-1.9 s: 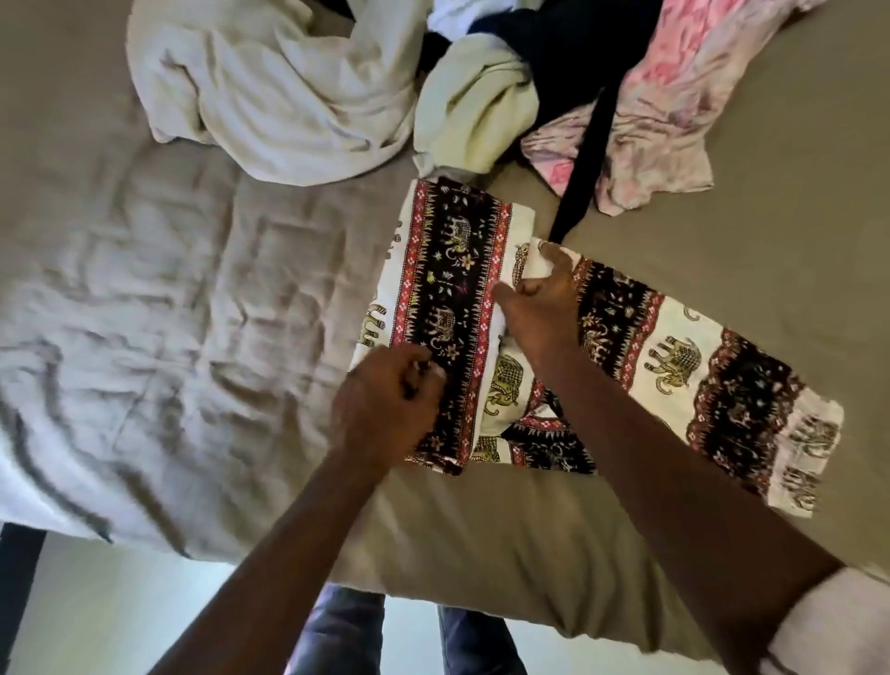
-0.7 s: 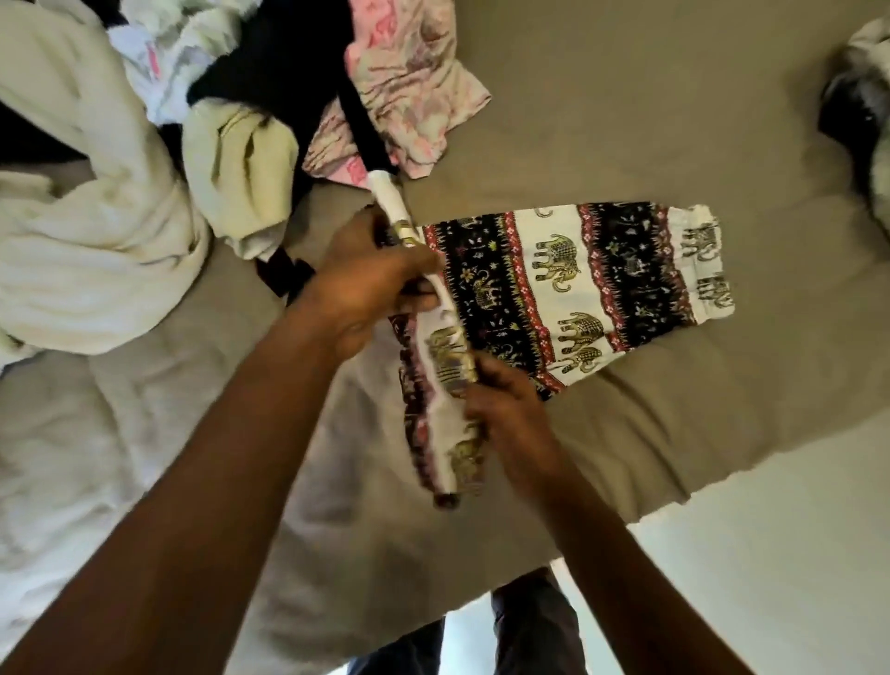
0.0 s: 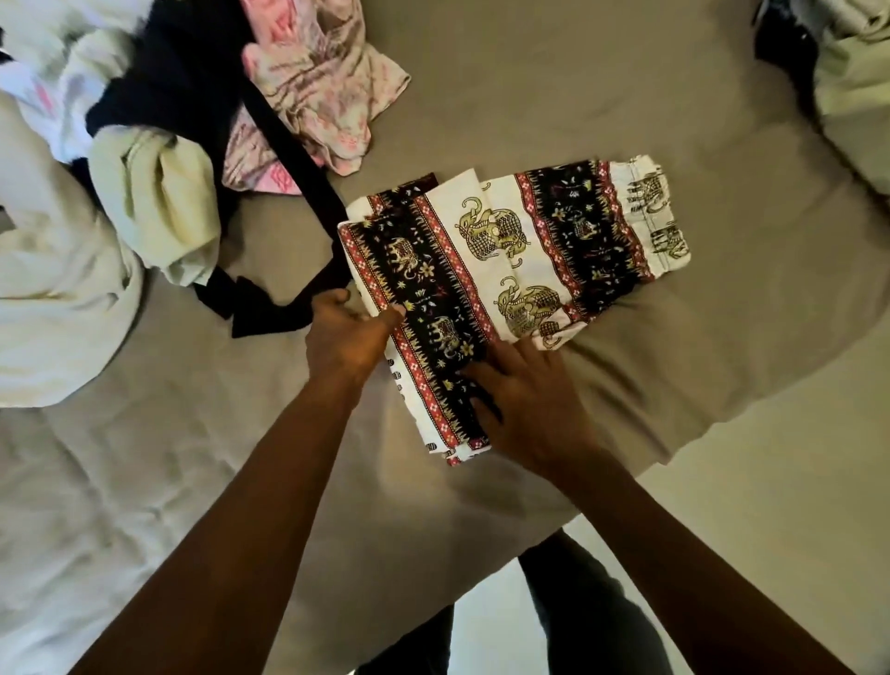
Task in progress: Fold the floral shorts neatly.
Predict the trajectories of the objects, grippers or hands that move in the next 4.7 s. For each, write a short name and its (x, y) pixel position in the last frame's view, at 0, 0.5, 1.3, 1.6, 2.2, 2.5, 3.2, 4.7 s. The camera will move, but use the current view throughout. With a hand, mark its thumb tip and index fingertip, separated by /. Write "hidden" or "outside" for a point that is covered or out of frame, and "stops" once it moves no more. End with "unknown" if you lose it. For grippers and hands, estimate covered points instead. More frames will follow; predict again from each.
elephant-print patterned shorts: (487, 285) (577, 249) (645, 235) (655, 232) (678, 213) (652, 222) outside outside
left hand: (398, 308)/(346, 295) (509, 270)/(493, 231) (537, 202)/(482, 202) (571, 124)/(542, 101) (585, 120)/(548, 101) (595, 239)/(542, 231) outside outside
right hand: (476, 395)/(468, 360) (540, 262)/(511, 279) (688, 294)/(687, 252) (680, 253)/(681, 251) (684, 234)/(694, 224) (657, 223)/(653, 217) outside outside

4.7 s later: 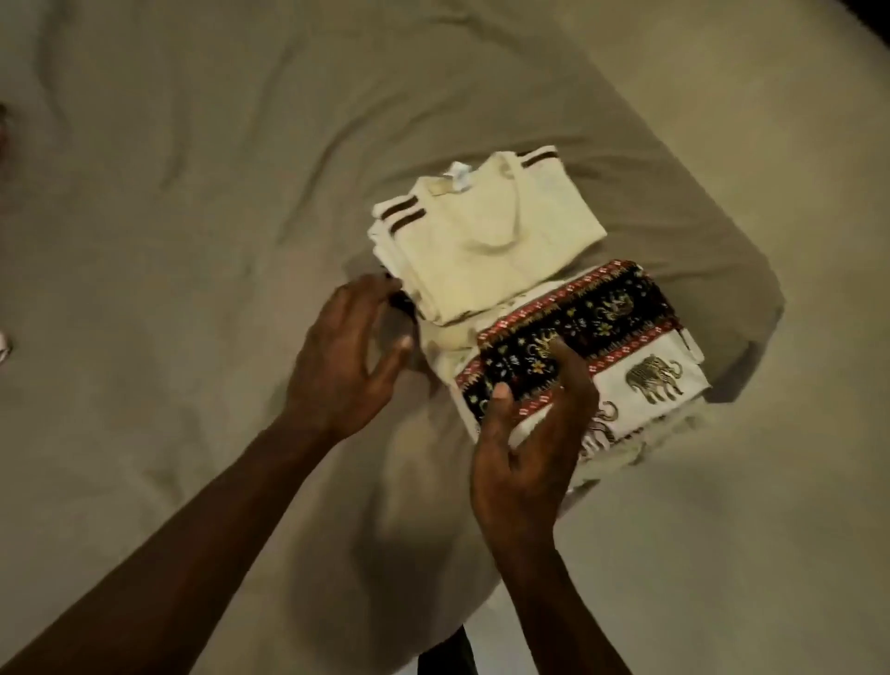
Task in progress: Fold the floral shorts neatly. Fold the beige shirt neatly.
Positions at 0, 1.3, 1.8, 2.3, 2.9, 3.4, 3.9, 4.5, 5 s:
left hand: (406, 334)/(396, 283) outside unknown

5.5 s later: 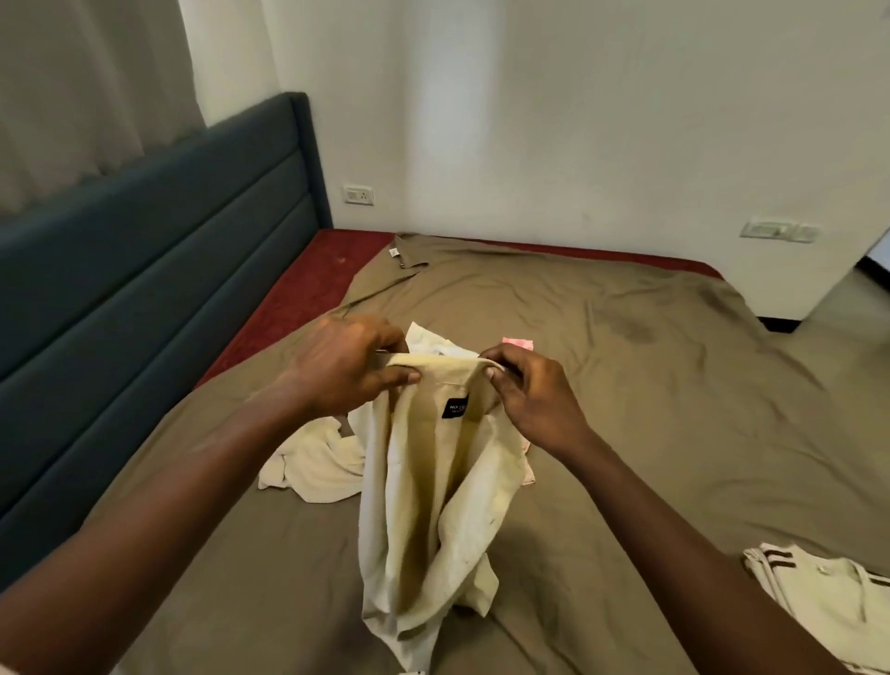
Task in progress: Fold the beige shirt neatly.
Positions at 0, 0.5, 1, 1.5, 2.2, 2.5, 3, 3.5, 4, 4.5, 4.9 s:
beige button-up shirt: (434, 494) (423, 485) (436, 474) (439, 474) (397, 514) (396, 513) (390, 518) (392, 518) stops
left hand: (416, 374)/(404, 365) (372, 383)/(352, 372) (334, 355)/(318, 392) (378, 358)/(363, 363) (450, 487)/(458, 500) (462, 508)/(461, 506) (456, 496)/(456, 494) (458, 510)/(463, 507) (460, 499)/(462, 498) (458, 503)/(461, 515) (461, 501)/(463, 505)
right hand: (490, 371)/(478, 364) (519, 377)/(515, 373) (562, 381)/(555, 380) (517, 393)/(524, 396) (458, 510)/(461, 505) (455, 521)/(457, 519) (452, 518)/(456, 511) (458, 509)/(468, 508) (470, 509)/(469, 499) (459, 523)/(464, 518) (476, 508)/(470, 509)

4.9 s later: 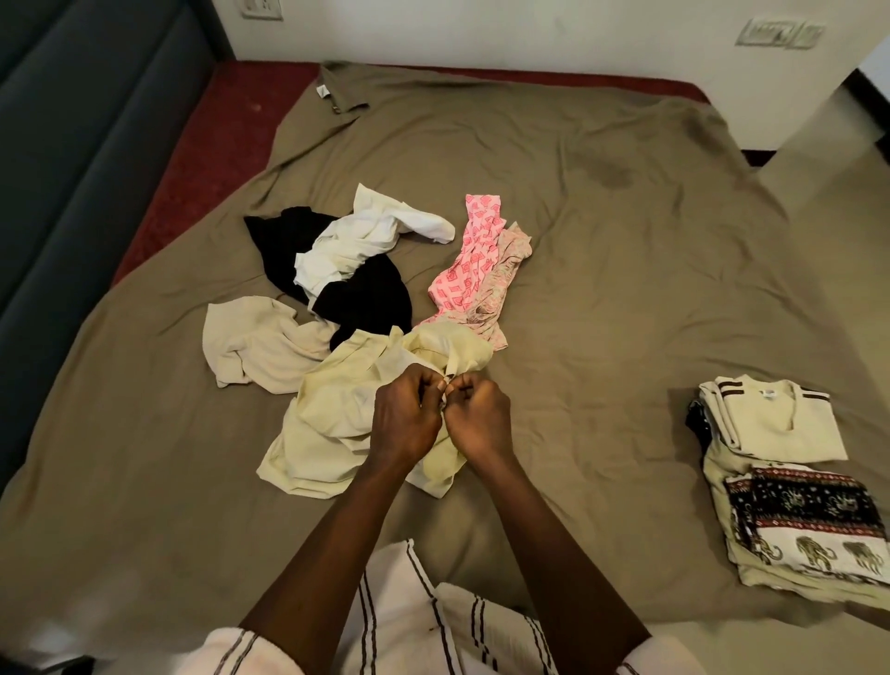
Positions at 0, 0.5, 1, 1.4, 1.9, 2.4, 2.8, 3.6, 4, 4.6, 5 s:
left hand: (436, 382)/(438, 386) (441, 390)/(430, 378) (430, 339)/(427, 325) (433, 352)/(431, 355) (431, 362)/(441, 363) (418, 395)/(436, 380) (439, 391)/(428, 385) (432, 380)/(423, 377) (417, 383)/(414, 368) (420, 379)/(423, 365) (391, 371)/(391, 358)
right hand: (452, 387)/(446, 389) (451, 401)/(446, 397) (429, 372)/(436, 363) (446, 352)/(447, 328) (438, 380)/(442, 351) (438, 370)/(434, 373) (446, 368)/(449, 360) (443, 356)/(446, 347) (454, 352)/(459, 345) (423, 370)/(442, 343) (418, 381)/(438, 348)

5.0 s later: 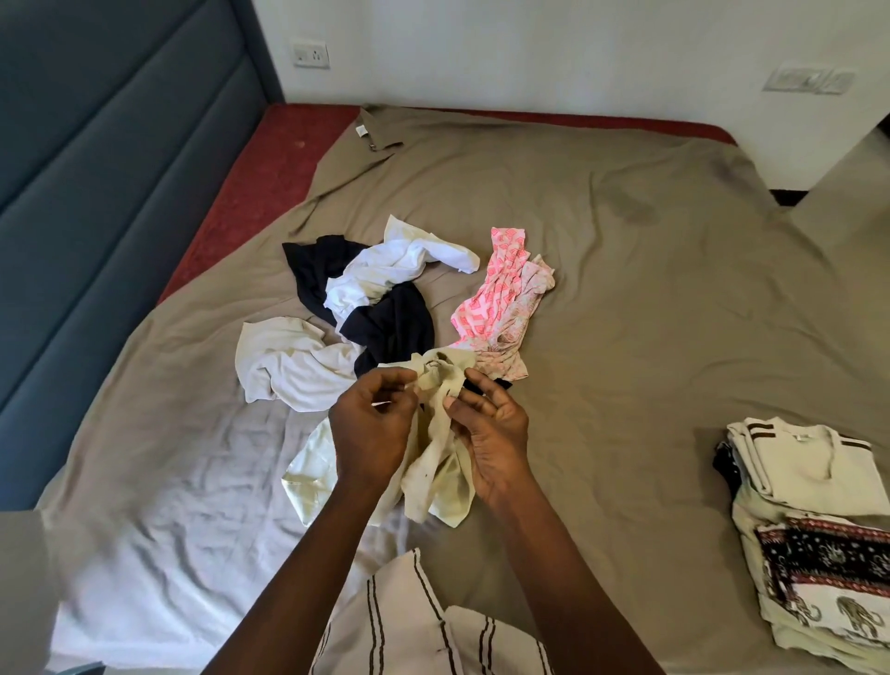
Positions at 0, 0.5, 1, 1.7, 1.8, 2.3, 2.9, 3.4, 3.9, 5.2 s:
beige button-up shirt: (396, 438) (398, 441) (394, 447) (378, 439) (378, 438) (391, 435) (408, 429) (407, 420) (394, 418) (395, 432)
left hand: (414, 394)/(414, 381) (433, 398)/(429, 389) (439, 408)/(442, 406) (427, 391)/(432, 406) (430, 390)/(433, 407) (436, 386)/(446, 382) (421, 385)/(426, 386) (378, 368)/(384, 359) (418, 385)/(426, 368) (429, 387)/(431, 388)
right hand: (439, 405)/(460, 374) (451, 407)/(460, 376) (446, 408)/(465, 379) (439, 408)/(442, 401) (442, 404)/(442, 403) (442, 402)/(445, 393) (488, 381)/(475, 369) (492, 394)/(490, 387) (429, 394)/(424, 373) (441, 404)/(440, 392)

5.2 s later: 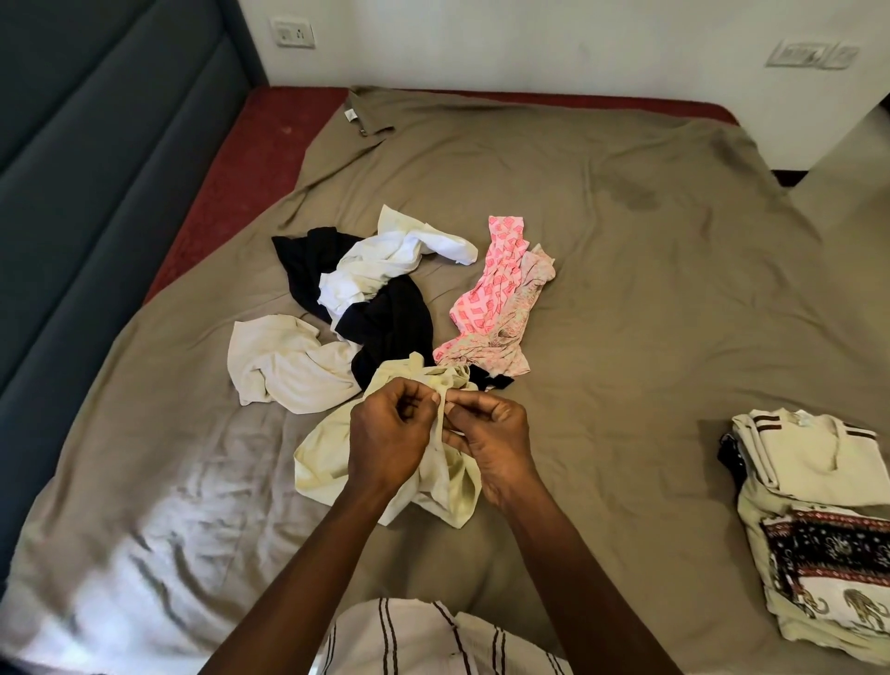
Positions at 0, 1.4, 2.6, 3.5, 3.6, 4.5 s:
beige button-up shirt: (396, 445) (420, 434) (407, 436) (415, 446) stops
left hand: (431, 397)/(434, 398) (439, 401)/(428, 412) (392, 390)/(399, 378) (429, 408)/(423, 408) (430, 410)/(427, 412) (438, 403)/(437, 417)
right hand: (444, 413)/(442, 400) (490, 337)/(485, 333) (432, 402)/(431, 395) (442, 416)/(441, 398) (445, 418)/(443, 400) (446, 415)/(452, 400)

